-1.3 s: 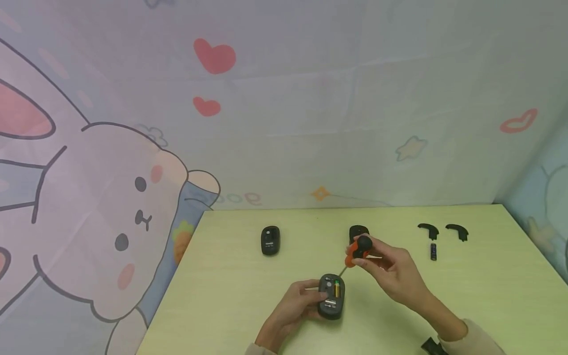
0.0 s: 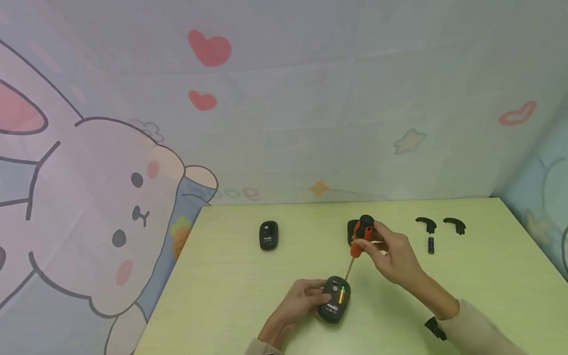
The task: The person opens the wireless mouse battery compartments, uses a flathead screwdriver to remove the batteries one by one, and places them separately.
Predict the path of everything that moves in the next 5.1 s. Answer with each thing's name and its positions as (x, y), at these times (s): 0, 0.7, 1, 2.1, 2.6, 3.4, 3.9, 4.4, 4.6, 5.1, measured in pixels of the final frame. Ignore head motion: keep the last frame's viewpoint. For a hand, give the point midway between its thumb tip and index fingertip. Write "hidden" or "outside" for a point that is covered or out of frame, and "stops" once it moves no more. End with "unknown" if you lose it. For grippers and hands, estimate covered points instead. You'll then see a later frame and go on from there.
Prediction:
orange and black screwdriver: (358, 247) (365, 242) (358, 254) (361, 249) (359, 245) (365, 240) (365, 243) (385, 239) stops
gold and green battery: (342, 294) (346, 304) (340, 289) (342, 285) (344, 290) (350, 301) (342, 285) stops
right hand: (351, 233) (357, 223) (351, 233) (355, 234) (355, 228) (357, 217) (359, 220) (378, 217) (379, 217) (376, 221)

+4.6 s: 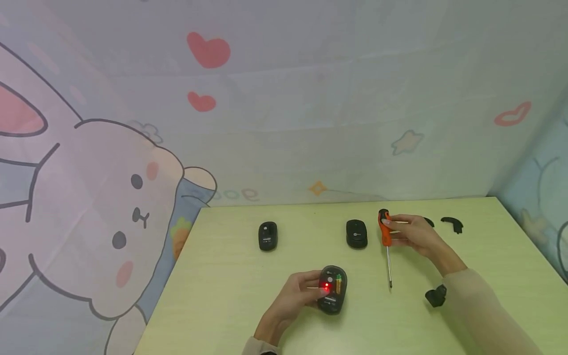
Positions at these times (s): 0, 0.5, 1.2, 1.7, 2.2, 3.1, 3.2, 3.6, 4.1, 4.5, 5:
right hand: (377, 217) (375, 221) (374, 222) (377, 224) (365, 226) (329, 271) stops

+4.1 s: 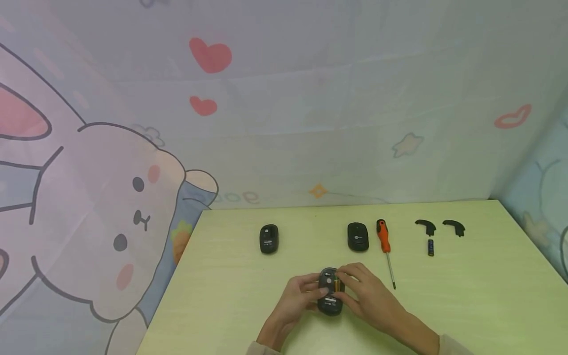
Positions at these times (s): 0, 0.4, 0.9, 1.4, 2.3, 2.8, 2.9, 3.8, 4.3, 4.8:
gold and green battery: (337, 284) (338, 282) (337, 282) (338, 284) (341, 280) (354, 268) (358, 265) (393, 255) (428, 246) (461, 245)
right hand: (329, 279) (330, 276) (330, 276) (330, 278) (335, 269) (348, 258) (353, 255) (387, 245) (422, 238) (453, 237)

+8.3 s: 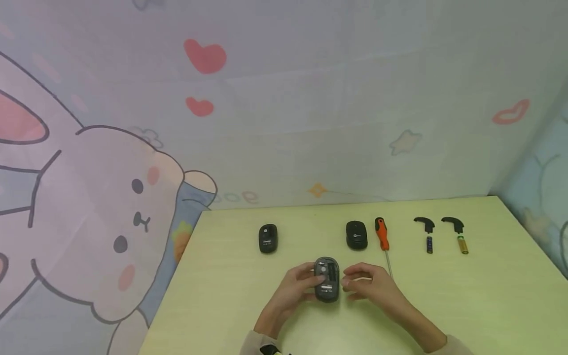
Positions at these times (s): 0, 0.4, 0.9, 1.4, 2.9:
dark gray wireless mouse: (327, 279) (329, 279) (323, 270) (314, 249) (308, 233)
left hand: (320, 264) (321, 265) (316, 256) (306, 240) (299, 229)
right hand: (338, 271) (333, 276) (326, 266) (318, 249) (311, 230)

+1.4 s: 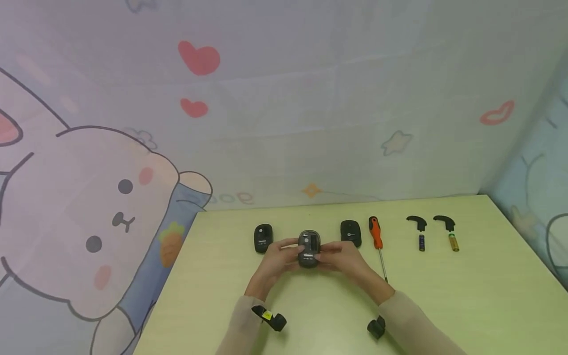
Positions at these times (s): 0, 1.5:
dark gray wireless mouse: (309, 248) (303, 233)
left hand: (300, 240) (294, 229)
right hand: (313, 248) (306, 229)

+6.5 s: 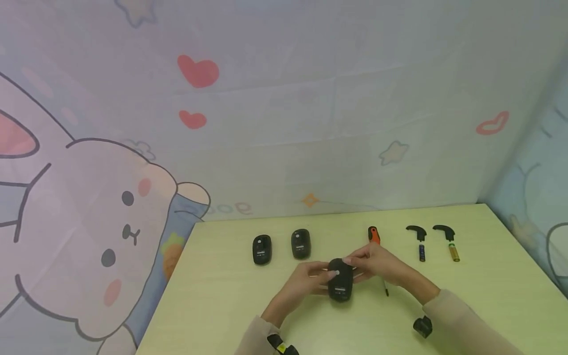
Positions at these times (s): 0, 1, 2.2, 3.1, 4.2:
black wireless mouse: (340, 280) (335, 284) (336, 282) (340, 289) (338, 293)
black curved battery cover: (344, 266) (339, 269) (341, 269) (345, 273) (355, 258)
left hand: (330, 262) (328, 272) (328, 272) (333, 278) (329, 281)
right hand: (337, 257) (332, 264) (333, 265) (340, 265) (352, 251)

